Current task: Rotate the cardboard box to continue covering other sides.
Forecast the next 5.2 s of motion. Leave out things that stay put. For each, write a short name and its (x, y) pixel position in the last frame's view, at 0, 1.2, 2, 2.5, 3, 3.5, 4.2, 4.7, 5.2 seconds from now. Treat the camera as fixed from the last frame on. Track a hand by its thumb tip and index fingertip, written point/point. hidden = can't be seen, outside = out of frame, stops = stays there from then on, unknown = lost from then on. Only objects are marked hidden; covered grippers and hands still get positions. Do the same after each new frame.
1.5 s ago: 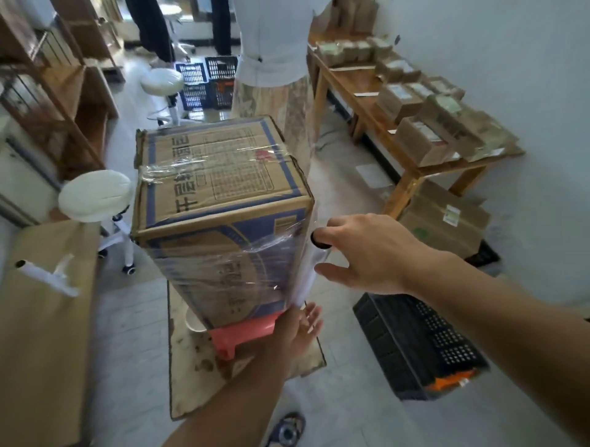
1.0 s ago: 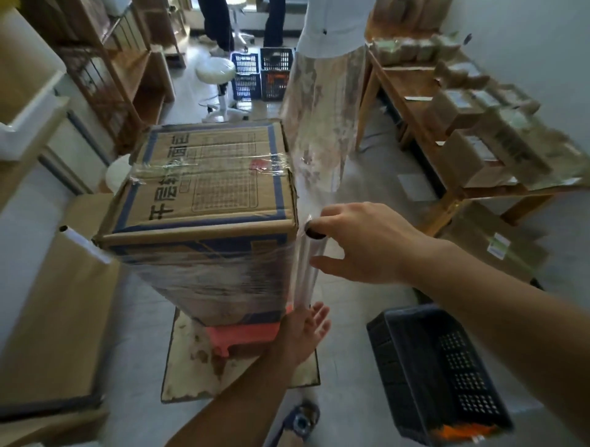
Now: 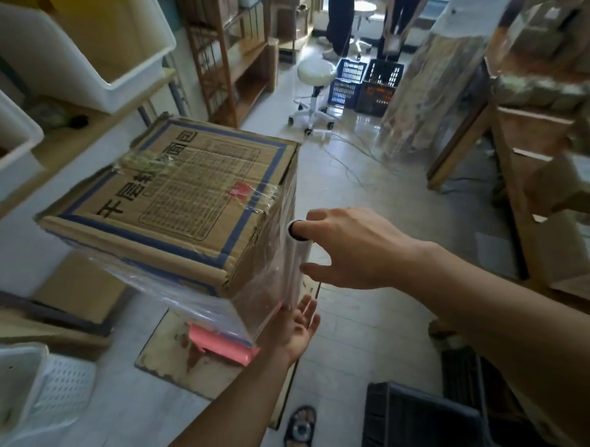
roll of clear plastic wrap: (293, 265) (296, 204) (255, 192) (230, 175) (201, 196) (171, 210) (145, 253) (135, 315) (156, 335)
left hand: (305, 325)/(309, 299) (321, 250)/(309, 235) (290, 219)/(269, 217) (263, 198)/(246, 199) (241, 207)/(223, 221) (202, 210)/(194, 220) (173, 254)/(162, 262) (152, 291)/(149, 316) (148, 322)/(152, 338)
right hand: (297, 266)/(290, 235) (318, 174)/(305, 165) (265, 148)/(245, 157) (223, 128)/(224, 138) (194, 148)/(180, 162) (154, 172)/(143, 188) (99, 216)/(114, 236) (72, 296)/(107, 305) (95, 336)/(132, 330)

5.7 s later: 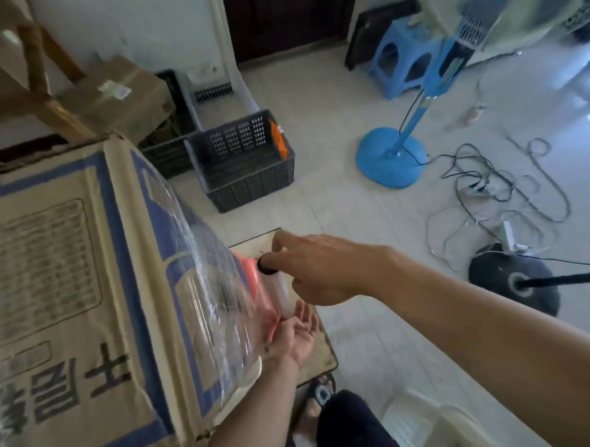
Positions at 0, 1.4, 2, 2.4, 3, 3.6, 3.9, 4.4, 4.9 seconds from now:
roll of clear plastic wrap: (277, 288) (212, 219) (199, 225) (181, 227) (160, 247) (131, 253) (95, 262) (62, 304) (40, 358)
left hand: (306, 332)/(304, 307) (255, 224)/(243, 229) (235, 218)/(222, 229) (222, 208)/(210, 226) (183, 232)/(187, 239) (144, 239)/(150, 257) (110, 254)/(123, 271) (77, 291)/(88, 304) (54, 342)/(69, 351)
right hand: (299, 269)/(258, 262) (200, 178)/(177, 201) (167, 193)/(168, 203) (131, 193)/(136, 216) (95, 225)/(107, 239) (62, 233)/(79, 246) (28, 238)/(46, 253) outside/(16, 298) outside

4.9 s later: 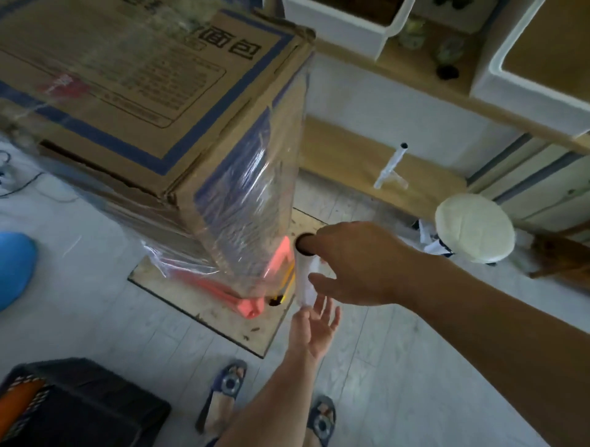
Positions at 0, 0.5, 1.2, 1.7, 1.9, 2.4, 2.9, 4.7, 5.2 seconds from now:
roll of clear plastic wrap: (306, 272) (308, 228) (300, 187) (294, 163) (281, 159) (246, 149) (211, 138) (134, 95) (78, 150)
left hand: (322, 320)/(317, 301) (320, 266)/(322, 258) (320, 229)/(303, 220) (304, 198)/(308, 176) (291, 194)/(297, 173) (274, 172)/(265, 168) (243, 156)/(229, 158) unknown
right hand: (305, 274)/(294, 250) (319, 216)/(295, 199) (323, 158)/(304, 159) (314, 121)/(297, 133) (298, 115)/(279, 129) (253, 104)/(233, 118) (206, 84)/(188, 105) (130, 93)/(137, 110) (74, 152)/(86, 164)

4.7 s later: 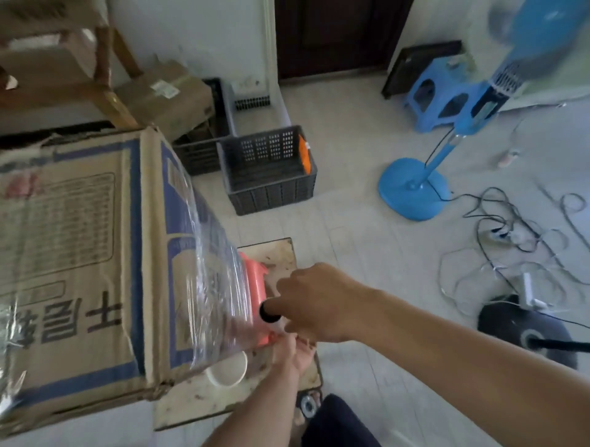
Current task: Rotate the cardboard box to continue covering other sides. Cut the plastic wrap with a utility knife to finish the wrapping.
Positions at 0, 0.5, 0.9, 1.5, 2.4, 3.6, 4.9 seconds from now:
roll of clear plastic wrap: (275, 322) (271, 243) (245, 202) (216, 215) (202, 198) (180, 236) (186, 212)
yellow utility knife: hidden hidden hidden hidden hidden (159, 302) (160, 227)
right hand: (277, 319)/(253, 309) (271, 239)/(246, 237) (237, 194)/(208, 198) (206, 189)/(188, 193) (188, 190)/(179, 192) (150, 290)/(158, 302) (173, 215)/(176, 214)

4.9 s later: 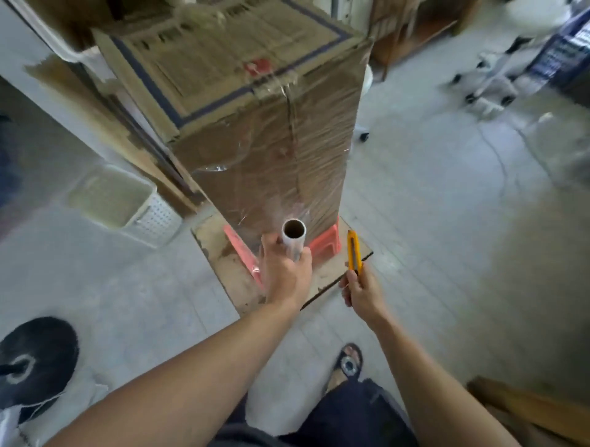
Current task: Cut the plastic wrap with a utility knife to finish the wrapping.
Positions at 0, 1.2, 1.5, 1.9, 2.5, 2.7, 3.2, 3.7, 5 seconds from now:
roll of clear plastic wrap: (293, 244) (267, 283) (237, 293) (238, 304) (254, 286) (264, 281) (264, 283) (260, 286) (266, 281)
yellow utility knife: (354, 254) (305, 262) (301, 278) (285, 338) (235, 318) (233, 287) (254, 262) (259, 277) (267, 285)
left hand: (305, 245)/(287, 242) (279, 295)/(283, 271) (276, 300)/(265, 294) (292, 290)/(291, 281) (298, 272)/(283, 253) (298, 279)/(284, 255) (301, 280)/(285, 252) (300, 284)/(290, 256) (311, 267)/(311, 247)
right hand: (350, 272)/(347, 273) (259, 282)/(280, 276) (259, 289)/(274, 288) (260, 336)/(265, 327) (218, 338)/(222, 333) (210, 307)/(227, 302) (223, 279)/(255, 274) (233, 289)/(264, 285) (249, 297)/(268, 290)

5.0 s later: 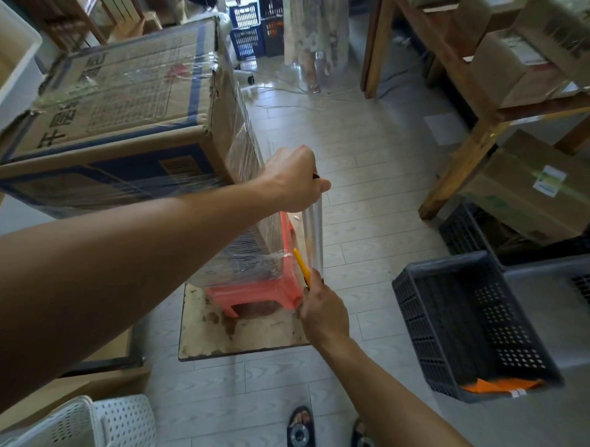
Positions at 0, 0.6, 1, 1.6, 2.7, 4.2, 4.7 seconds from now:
roll of clear plastic wrap: (313, 232) (308, 232) (307, 235) (317, 226) (325, 245) (251, 312) (259, 305)
yellow utility knife: (302, 267) (306, 294) (308, 300) (309, 294) (331, 316) (301, 307) (301, 306)
left hand: (330, 179)/(311, 180) (328, 181)/(311, 181) (325, 177)/(309, 178) (333, 170)/(316, 171) (325, 226)/(317, 215) (254, 315)/(252, 300) (261, 312)/(257, 294)
right hand: (303, 289)/(306, 270) (307, 309)/(312, 298) (314, 321)/(316, 304) (309, 303)/(315, 306) (334, 329)/(334, 325) (254, 324)/(254, 305) (260, 324)/(267, 305)

